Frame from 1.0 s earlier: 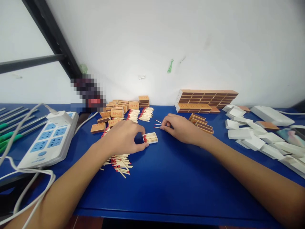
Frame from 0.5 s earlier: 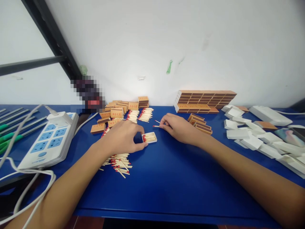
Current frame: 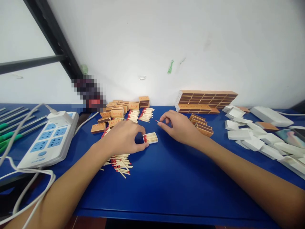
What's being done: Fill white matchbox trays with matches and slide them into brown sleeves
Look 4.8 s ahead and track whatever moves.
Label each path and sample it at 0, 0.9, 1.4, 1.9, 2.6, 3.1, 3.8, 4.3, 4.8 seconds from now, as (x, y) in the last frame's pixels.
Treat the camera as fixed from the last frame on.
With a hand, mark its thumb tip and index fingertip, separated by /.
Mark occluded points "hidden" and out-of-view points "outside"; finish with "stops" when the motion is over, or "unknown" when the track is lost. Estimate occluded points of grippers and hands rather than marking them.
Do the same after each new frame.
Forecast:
white matchbox tray with matches: (151, 138) (150, 138) (150, 137) (150, 138) (150, 137) (152, 137) (154, 133) stops
brown matchbox sleeve: (205, 131) (205, 131) (205, 131) (205, 131) (205, 131) (205, 131) (185, 138) (175, 137) (173, 132)
few red-tipped matches: (159, 122) (147, 123) (150, 134) (150, 136) hidden hidden hidden hidden hidden
left hand: (147, 143)/(143, 138) (147, 143)/(143, 138) (147, 142)/(143, 137) (147, 142)/(143, 137) (147, 143)/(143, 138) (147, 142)/(143, 138) (150, 139)/(148, 134) (153, 142)/(150, 136) (151, 140)/(152, 131)
right hand: (159, 125)/(161, 125) (152, 122)/(153, 124) (156, 133)/(156, 135) (155, 133)/(151, 136) (153, 135)/(148, 138) (199, 116)/(214, 117) (184, 132)/(188, 139) (173, 144)/(172, 137) (170, 138)/(167, 130)

